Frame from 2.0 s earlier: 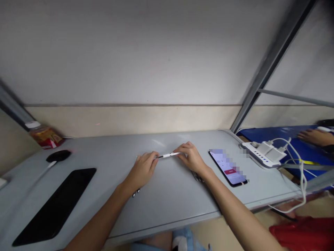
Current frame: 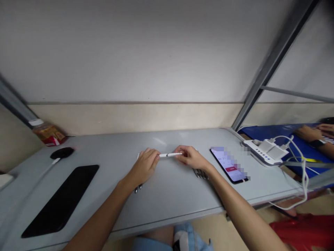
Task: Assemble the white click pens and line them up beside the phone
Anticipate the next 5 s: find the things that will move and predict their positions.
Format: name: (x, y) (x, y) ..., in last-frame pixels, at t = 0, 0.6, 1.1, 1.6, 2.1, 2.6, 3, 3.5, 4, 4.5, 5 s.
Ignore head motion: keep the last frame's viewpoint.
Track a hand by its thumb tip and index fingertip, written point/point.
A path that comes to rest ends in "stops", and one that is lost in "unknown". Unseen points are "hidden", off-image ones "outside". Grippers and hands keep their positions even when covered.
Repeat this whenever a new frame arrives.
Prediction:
white click pen: (166, 155) (165, 156) (191, 148) (194, 149) (193, 149) (187, 152) (187, 158) (188, 160) stops
white click pen: (140, 186) (140, 186) (140, 186) (140, 186) (140, 186) (140, 186) (140, 186) (140, 186) (140, 186) (145, 169) (147, 167)
left hand: (160, 157)/(161, 160) (152, 157)/(156, 162) (154, 153)/(155, 150) (145, 157)/(144, 152) (146, 158)/(147, 154) (147, 158)/(148, 154) (147, 158)/(148, 155) (148, 158)/(148, 155) (149, 157)/(148, 155) (150, 159)/(146, 160) (151, 160)/(147, 161)
right hand: (176, 156)/(176, 158) (172, 157)/(173, 163) (190, 135)/(186, 137) (193, 135)/(193, 132) (192, 135)/(191, 135) (183, 144)/(182, 141) (183, 148)/(182, 147) (182, 151)/(183, 149) (184, 152)/(184, 148) (184, 152)/(183, 149) (182, 150)/(181, 148)

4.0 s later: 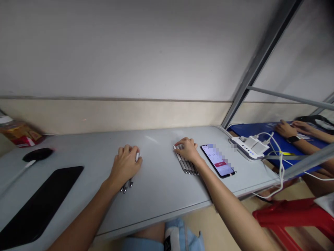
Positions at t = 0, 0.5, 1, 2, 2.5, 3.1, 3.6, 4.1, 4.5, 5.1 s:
white click pen: (134, 172) (134, 169) (136, 167) (157, 152) (155, 151) (157, 150) (158, 151) (158, 152) (160, 148) (158, 151)
left hand: (139, 157)/(138, 154) (140, 158)/(136, 159) (141, 159)/(137, 160) (150, 155)/(152, 157) (146, 155)/(148, 160) (149, 154)/(149, 157) (150, 156)/(151, 157) (150, 155)/(149, 161) (147, 155)/(152, 152) (151, 156)/(152, 158)
right hand: (176, 150)/(175, 146) (175, 150)/(174, 147) (173, 148)/(172, 146) (166, 147)/(168, 159) (164, 152)/(162, 150) (166, 151)/(165, 150) (166, 153)/(164, 150) (169, 152)/(165, 152) (175, 147)/(170, 147) (167, 152)/(163, 151)

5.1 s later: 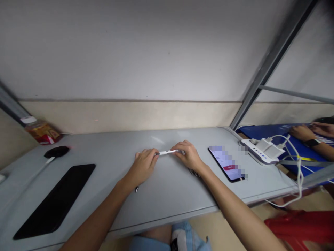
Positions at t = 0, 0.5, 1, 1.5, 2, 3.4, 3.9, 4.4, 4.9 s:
white click pen: (165, 152) (165, 153) (164, 153) (164, 153) (163, 153) (189, 148) (188, 147) (181, 156) (183, 160)
left hand: (158, 157)/(159, 158) (159, 157)/(159, 159) (157, 156)/(158, 159) (157, 157)/(158, 159) (156, 156)/(156, 160) (147, 153)/(147, 152) (142, 155)/(144, 151) (143, 156)/(146, 150) (144, 157)/(146, 152)
right hand: (174, 153)/(170, 152) (173, 150)/(169, 147) (172, 155)/(172, 153) (173, 153)/(174, 156) (172, 155)/(170, 152) (188, 136)/(186, 130) (187, 136)/(186, 131) (176, 148)/(174, 145) (177, 156)/(178, 147)

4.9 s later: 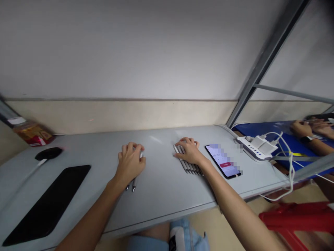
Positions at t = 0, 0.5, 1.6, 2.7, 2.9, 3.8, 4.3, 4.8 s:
white click pen: (137, 174) (137, 172) (162, 151) (161, 152) (161, 152) (163, 149) (162, 150) (162, 153)
left hand: (141, 157)/(143, 152) (143, 155)/(139, 156) (156, 155)/(157, 155) (152, 155)/(154, 159) (152, 155)/(153, 158) (153, 154)/(158, 151) (153, 154)/(157, 152) (155, 155)/(157, 157)
right hand: (174, 155)/(175, 146) (182, 140)/(181, 138) (172, 145)/(174, 158) (170, 151)/(171, 153) (170, 152)/(170, 151) (177, 148)/(171, 147) (174, 149)/(168, 147) (171, 149)/(167, 151)

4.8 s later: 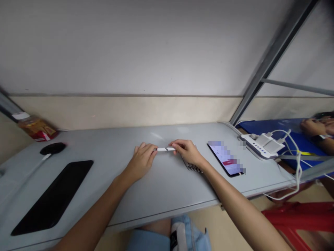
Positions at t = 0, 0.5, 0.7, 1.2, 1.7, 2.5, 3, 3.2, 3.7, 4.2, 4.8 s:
white click pen: (164, 149) (164, 149) (164, 149) (164, 149) (162, 151) (190, 144) (189, 144) (189, 143) (176, 148) stops
left hand: (157, 152)/(158, 153) (157, 152)/(159, 154) (157, 152)/(159, 154) (157, 152)/(158, 154) (152, 153)/(155, 158) (152, 149)/(151, 149) (142, 152)/(141, 147) (139, 152)/(139, 148) (139, 153)/(139, 149) stops
right hand: (173, 145)/(169, 147) (172, 149)/(172, 152) (172, 150)/(172, 150) (173, 148)/(173, 153) (170, 149)/(171, 153) (190, 130)/(189, 128) (189, 130)/(188, 128) (189, 130)/(189, 129) (173, 147)/(173, 138) (174, 151)/(172, 148) (175, 149)/(175, 148)

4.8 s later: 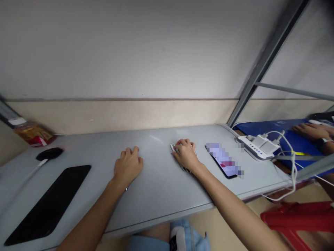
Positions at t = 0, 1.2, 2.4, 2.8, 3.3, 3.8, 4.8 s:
white click pen: (175, 153) (179, 164) stops
white click pen: (126, 189) (141, 159) (160, 153) (159, 152) (160, 152) (161, 152) (165, 148)
left hand: (138, 157)/(137, 154) (144, 156)/(146, 153) (148, 156)/(152, 160) (145, 158)/(151, 160) (153, 155)/(153, 158) (154, 156)/(154, 157) (151, 155)/(155, 152)
right hand: (173, 152)/(174, 151) (172, 156)/(172, 145) (169, 148)/(172, 160) (168, 154)/(165, 153) (170, 151)/(169, 152) (169, 153)/(168, 149) (180, 147)/(176, 146)

